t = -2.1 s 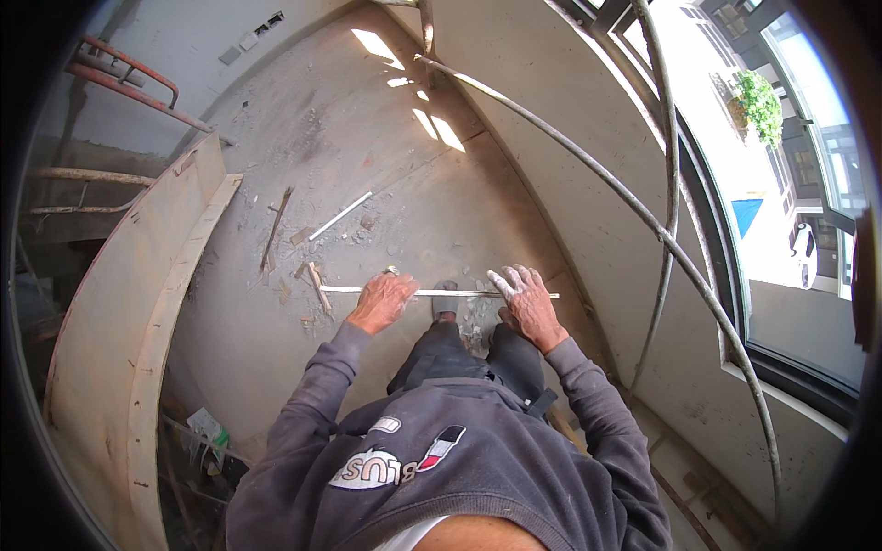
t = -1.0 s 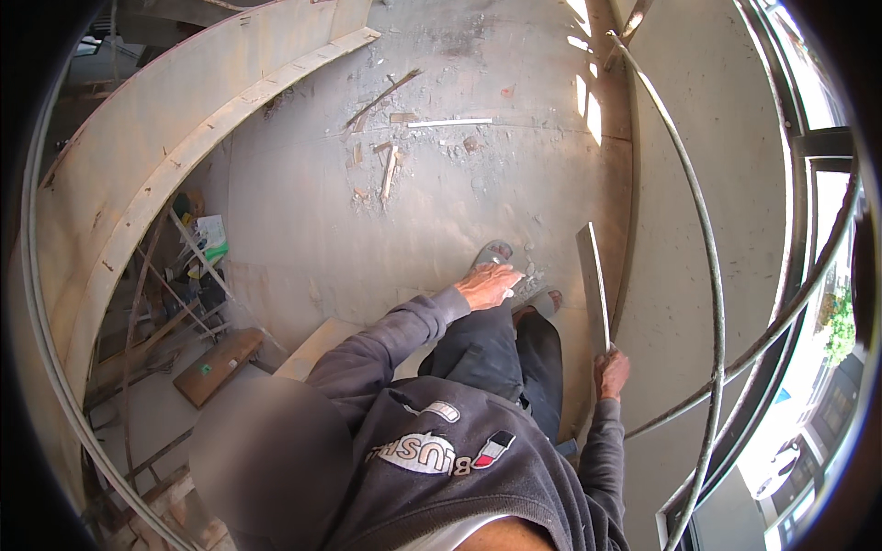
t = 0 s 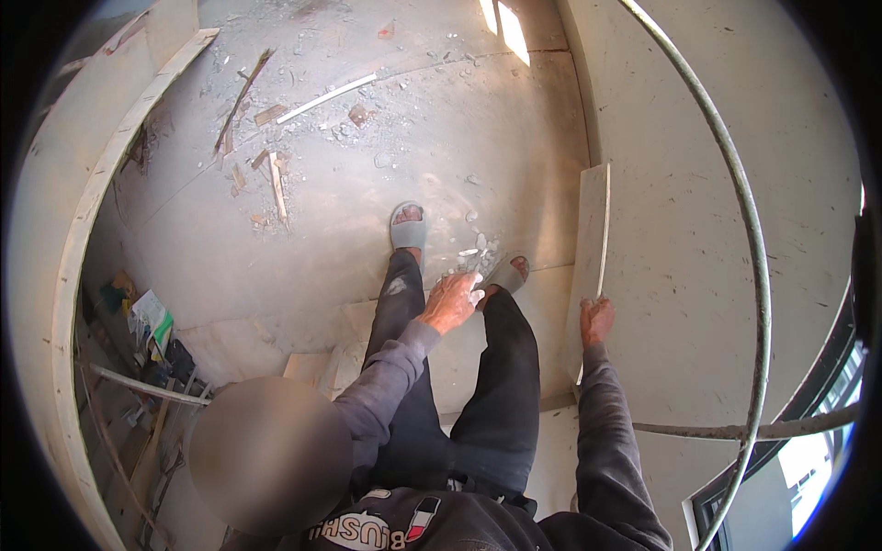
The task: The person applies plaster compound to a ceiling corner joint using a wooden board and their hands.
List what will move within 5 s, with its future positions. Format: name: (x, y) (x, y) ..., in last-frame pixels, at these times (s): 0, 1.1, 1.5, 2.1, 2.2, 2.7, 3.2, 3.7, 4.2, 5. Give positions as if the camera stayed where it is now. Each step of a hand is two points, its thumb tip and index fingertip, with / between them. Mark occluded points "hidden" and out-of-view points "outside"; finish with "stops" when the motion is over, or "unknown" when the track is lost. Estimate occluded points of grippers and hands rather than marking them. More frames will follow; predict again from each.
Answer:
flat wooden board: (590, 269) (551, 173) (577, 163) (506, 144) (543, 139) (476, 123) (542, 123) (461, 138) (485, 152) (497, 123)
small yellow and silver tape measure: hidden (456, 230) (456, 226) (452, 222) (449, 220) (444, 218) (437, 215) (438, 213) (438, 220) (424, 203)
left hand: (479, 292)/(478, 279) (489, 243)/(489, 228) (489, 239)/(489, 226) (486, 233)/(482, 224) (484, 233)/(481, 223) (479, 229)/(475, 219) (473, 221)/(469, 211) (473, 218)/(468, 209) (475, 227)/(469, 218) (459, 203)/(455, 192)
right hand: (586, 301)/(594, 297) (545, 196)/(551, 191) (568, 186)/(577, 179) (510, 174)/(512, 163) (541, 169)/(545, 162) (484, 146)/(483, 142) (539, 144)/(542, 143) (476, 161)/(474, 150) (492, 184)/(494, 169) (497, 147)/(498, 142)

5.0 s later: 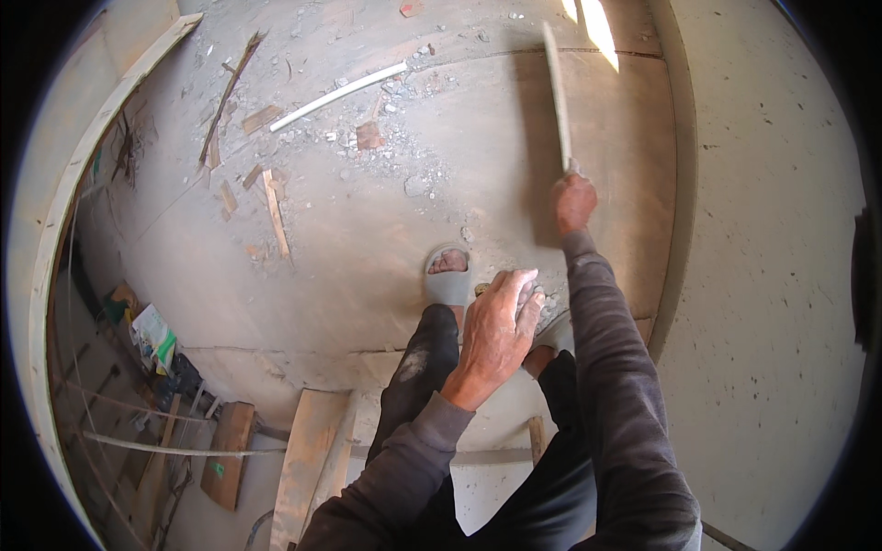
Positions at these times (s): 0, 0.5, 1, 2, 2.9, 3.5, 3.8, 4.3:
flat wooden board: (565, 145) (574, 117) (449, 117) (522, 156) (664, 123) (647, 79) (577, 30) (618, 64)
small yellow and silver tape measure: (484, 291) (468, 283) (456, 278) hidden hidden hidden hidden hidden
left hand: (539, 298)/(532, 275) (525, 284)/(519, 261) (512, 275)/(507, 254) (485, 268)/(482, 250) (502, 191)/(496, 176) (500, 198)/(493, 187) (507, 193)/(498, 181) (499, 199)/(489, 190)
right hand: (565, 177)/(564, 170) (576, 151)/(581, 149) (478, 142)/(477, 136) (541, 201)/(541, 182) (660, 149)/(666, 150) (648, 103)/(653, 97) (585, 70)/(586, 70) (623, 101)/(625, 95)

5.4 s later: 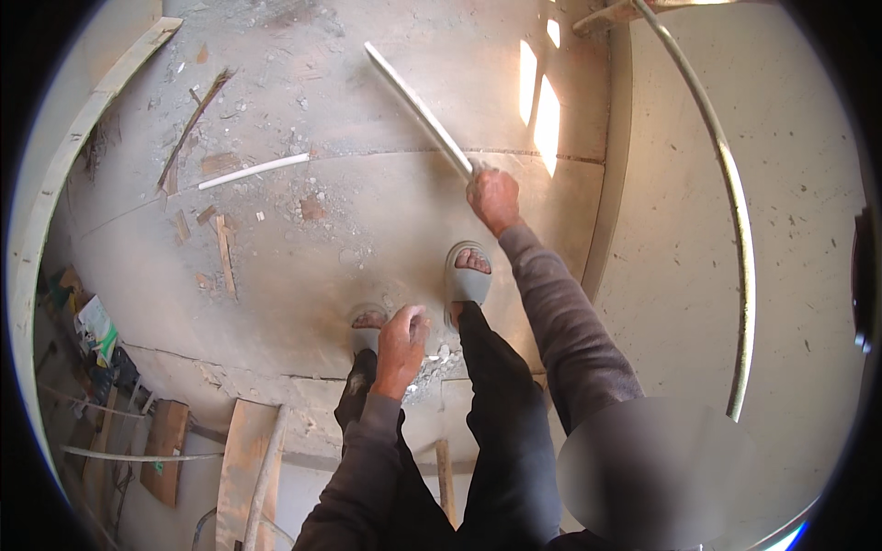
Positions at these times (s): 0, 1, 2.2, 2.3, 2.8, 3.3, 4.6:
flat wooden board: (452, 149) (570, 241) (604, 145) (603, 138) (606, 120) (614, 115) (438, 82)
small yellow and silver tape measure: hidden hidden (421, 231) (416, 228) (418, 220) (423, 216) (409, 206)
left hand: (429, 322)/(423, 308) (462, 389)/(451, 368) (477, 239)/(470, 224) (475, 236)/(469, 220) (479, 230)/(471, 213) (483, 229)/(475, 213) (466, 210)/(458, 201)
right hand: (479, 181)/(480, 176) (578, 283)/(582, 268) (600, 160)/(608, 164) (600, 151)/(609, 156) (605, 131)/(617, 135) (612, 122)/(627, 132) (461, 106)/(458, 99)

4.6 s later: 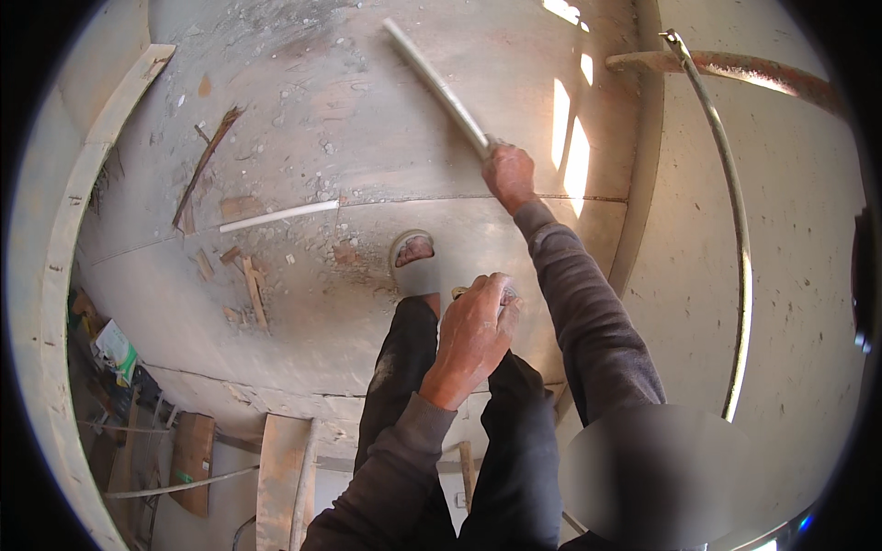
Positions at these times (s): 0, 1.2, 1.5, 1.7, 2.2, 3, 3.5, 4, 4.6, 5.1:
flat wooden board: (469, 127) (629, 216) (632, 202) (639, 181) (637, 188) (577, 162) (595, 113) (553, 112) (576, 133) (605, 169)
small yellow and silver tape measure: (462, 293) hidden hidden hidden hidden hidden (458, 286) (433, 276) (430, 280) (443, 279)
left hand: (515, 301)/(506, 288) (516, 299)/(505, 282) (515, 300)/(505, 283) (518, 302)/(507, 284) (523, 306)/(513, 287) (518, 299)/(507, 282) (517, 288)/(505, 271) (490, 265)/(477, 250) (485, 273)/(475, 259) (502, 272)/(490, 258)
right hand: (493, 155)/(489, 144) (618, 242)/(623, 234) (624, 228)/(630, 222) (633, 207)/(638, 205) (629, 213)/(635, 214) (580, 186)/(583, 179) (596, 120)/(604, 116) (556, 120)/(564, 123) (573, 148)/(585, 156) (600, 184)/(609, 187)

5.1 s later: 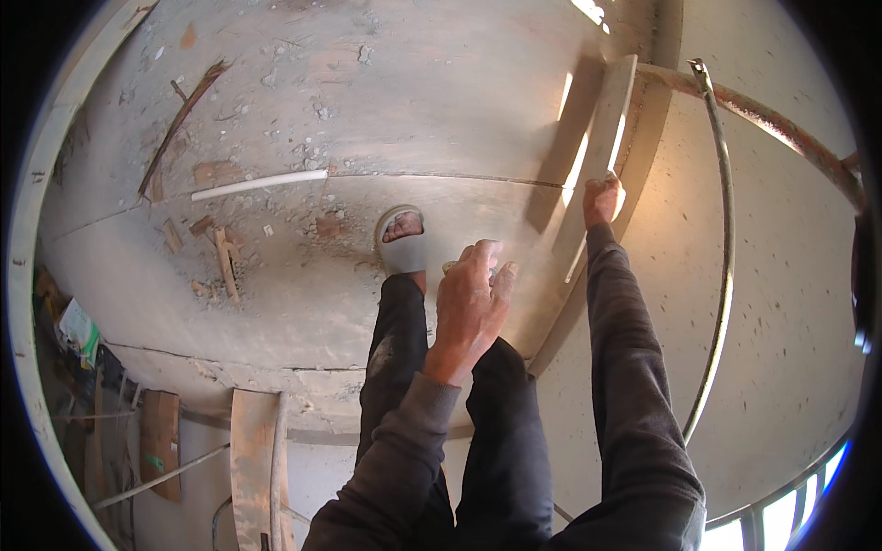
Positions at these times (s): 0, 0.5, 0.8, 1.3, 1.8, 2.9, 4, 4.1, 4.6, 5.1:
flat wooden board: (598, 165) (552, 74) (604, 73) (619, 121) (612, 88) (600, 96) (618, 89) (620, 85) (622, 84) (616, 76)
small yellow and silver tape measure: (451, 269) hidden hidden hidden hidden (421, 190) (420, 168) (420, 164) (415, 156) (411, 148)
left hand: (512, 267)/(499, 250) (491, 251)/(478, 237) (477, 236)/(464, 224) (486, 243)/(470, 220) (486, 224)/(473, 213) (494, 189)/(478, 176) (497, 171)/(481, 156) (498, 168)/(481, 154) (495, 160)/(478, 144) (491, 153)/(476, 138)
right hand: (592, 179)/(599, 183) (554, 106)/(562, 105) (607, 89)/(614, 84) (613, 136)/(621, 137) (614, 88)/(619, 95) (610, 85)/(612, 94) (627, 84)/(631, 92) (626, 79)/(631, 86) (628, 83)/(634, 88) (612, 81)/(619, 86)

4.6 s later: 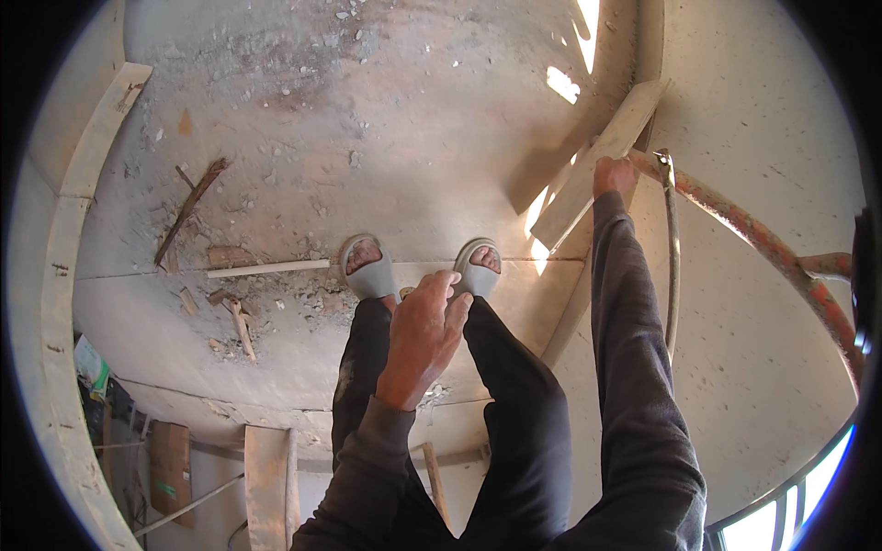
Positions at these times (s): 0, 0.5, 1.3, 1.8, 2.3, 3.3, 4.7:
flat wooden board: (601, 160) (595, 154) (583, 142) (384, 119) (570, 112) (321, 126) (605, 146)
left hand: (468, 298)/(457, 280) (465, 293)/(455, 275) (471, 291)/(459, 270) (449, 270)/(435, 255) (452, 270)/(439, 254) (378, 253)/(365, 236) (394, 241)/(388, 227)
right hand: (607, 160)/(612, 162) (591, 161)/(598, 163) (579, 146)/(586, 149) (414, 147)/(414, 140) (563, 121)/(573, 124) (351, 146)/(352, 145) (605, 158)/(617, 162)

